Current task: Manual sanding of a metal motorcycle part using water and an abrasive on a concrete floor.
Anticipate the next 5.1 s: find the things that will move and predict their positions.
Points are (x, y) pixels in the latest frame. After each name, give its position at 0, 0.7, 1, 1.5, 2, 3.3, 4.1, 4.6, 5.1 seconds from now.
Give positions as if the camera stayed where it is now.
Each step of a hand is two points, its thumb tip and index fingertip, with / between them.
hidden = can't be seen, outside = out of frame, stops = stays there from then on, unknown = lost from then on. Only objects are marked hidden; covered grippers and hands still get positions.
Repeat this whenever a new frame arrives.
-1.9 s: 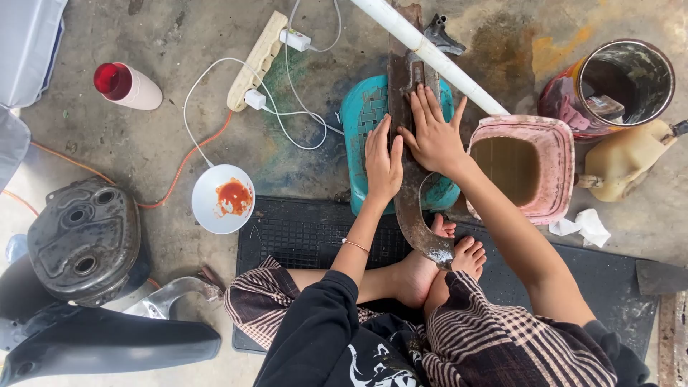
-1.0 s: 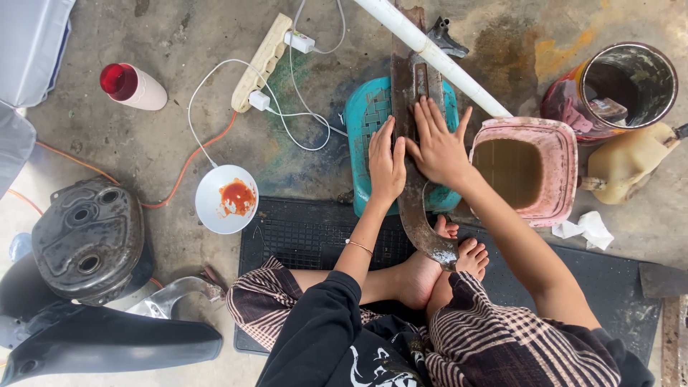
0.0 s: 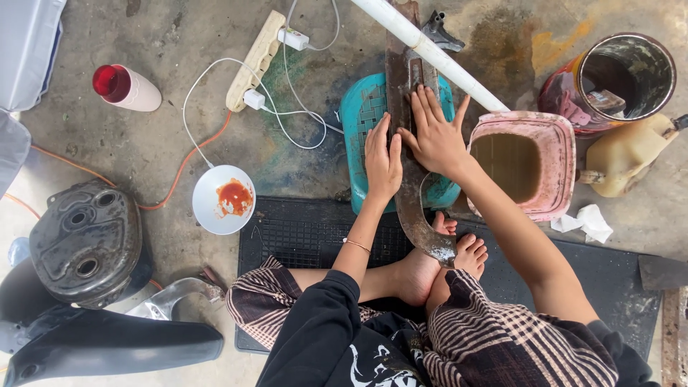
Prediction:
small dark piece of sandpaper: (424, 95) (430, 137) (430, 99) (430, 140) (425, 119) (430, 150) (434, 146) (432, 119) (433, 151)
right hand: (398, 129)/(412, 94) (405, 173)/(419, 137) (403, 134)/(420, 99) (404, 180)/(418, 141) (399, 157)/(416, 120) (406, 190)/(420, 152) (408, 184)/(422, 147) (408, 155)/(422, 120) (408, 192)/(422, 154)

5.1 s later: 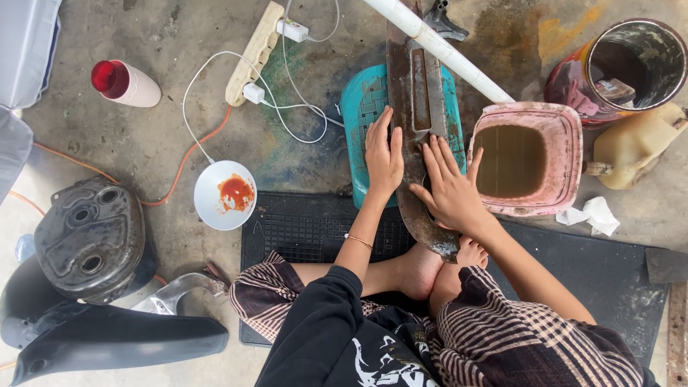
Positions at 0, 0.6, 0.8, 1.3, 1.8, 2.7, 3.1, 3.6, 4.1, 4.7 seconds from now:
small dark piece of sandpaper: (434, 144) (431, 102) (431, 113) (424, 123) (424, 127) (423, 123) (421, 120) (421, 116) (419, 129) (412, 147)
right hand: (409, 186)/(423, 146) (405, 139)/(420, 102) (404, 153)/(420, 114) (400, 165)/(414, 126) (401, 168)/(414, 130) (400, 164)/(413, 125) (400, 160)/(411, 123) (399, 153)/(411, 117) (403, 166)/(408, 131) (399, 186)/(401, 150)

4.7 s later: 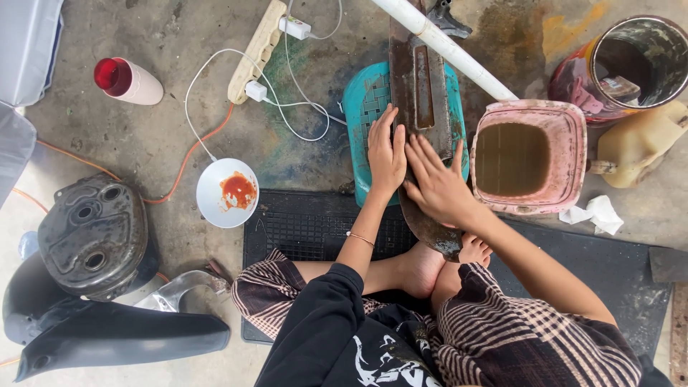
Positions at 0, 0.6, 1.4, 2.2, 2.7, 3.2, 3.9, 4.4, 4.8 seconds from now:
small dark piece of sandpaper: (416, 144) (420, 152) (434, 143) (428, 156) (435, 142) (434, 146) (430, 155) (435, 145) (431, 150)
left hand: (400, 128)/(397, 109) (402, 128)/(399, 109) (402, 128)/(398, 108) (411, 129)/(400, 109) stops
right hand: (403, 183)/(405, 147) (419, 175)/(409, 158) (448, 168)/(428, 146) (441, 179)/(417, 161) (449, 169)/(429, 145) (447, 177)/(425, 149) (445, 183)/(419, 159) (449, 176)/(429, 147) (444, 177)/(423, 154)

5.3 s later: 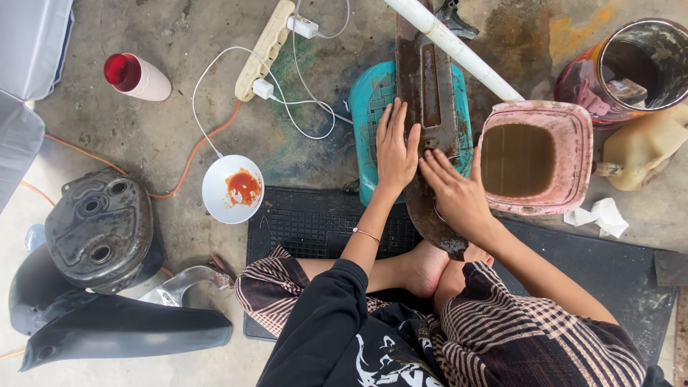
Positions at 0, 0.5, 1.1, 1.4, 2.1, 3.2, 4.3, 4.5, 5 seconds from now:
small dark piece of sandpaper: (430, 158) (428, 162) (440, 144) (430, 157) (437, 147) (436, 146) (427, 160) (443, 138) (430, 153)
right hand: (442, 184)/(419, 161) (440, 187)/(417, 166) (452, 171)/(431, 147) (443, 184)/(420, 162) (449, 175)/(427, 151) (454, 174)/(426, 150) (443, 184)/(417, 164) (457, 163)/(435, 142) (447, 177)/(420, 159)

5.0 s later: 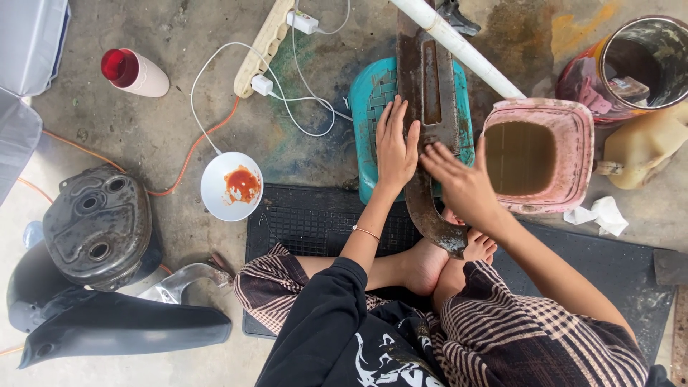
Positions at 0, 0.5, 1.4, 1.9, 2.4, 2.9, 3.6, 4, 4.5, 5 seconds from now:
small dark piece of sandpaper: (431, 152) (430, 156) (447, 137) (431, 154) (439, 145) (450, 133) (437, 145) (432, 150) (445, 137) (451, 131)
right hand: (448, 176)/(420, 157) (449, 179)/(421, 160) (462, 164)/(438, 142) (452, 181)/(422, 159) (454, 173)/(429, 152) (464, 160)/(441, 136) (454, 171)/(427, 150) (452, 174)/(422, 156) (459, 166)/(435, 141) (461, 158)/(441, 136)

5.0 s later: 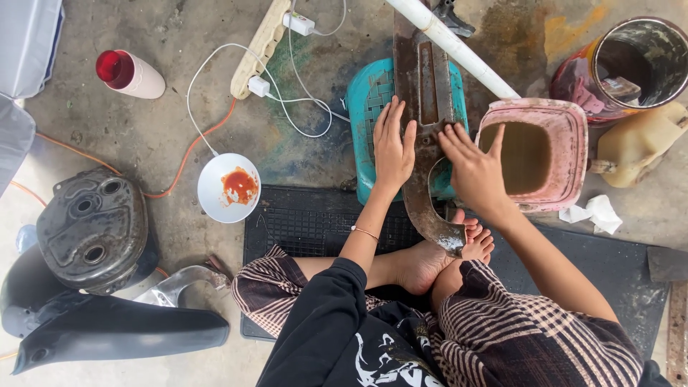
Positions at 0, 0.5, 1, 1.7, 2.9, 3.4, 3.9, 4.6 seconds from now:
small dark piece of sandpaper: (448, 131) (429, 154) (425, 159) (446, 132) (453, 128) (437, 147) (427, 158) (438, 147)
right hand: (458, 157)/(439, 135) (442, 177)/(417, 161) (436, 179)/(416, 166) (457, 157)/(436, 137) (465, 155)/(443, 134) (453, 172)/(427, 151) (447, 181)/(418, 164) (455, 176)/(427, 152)

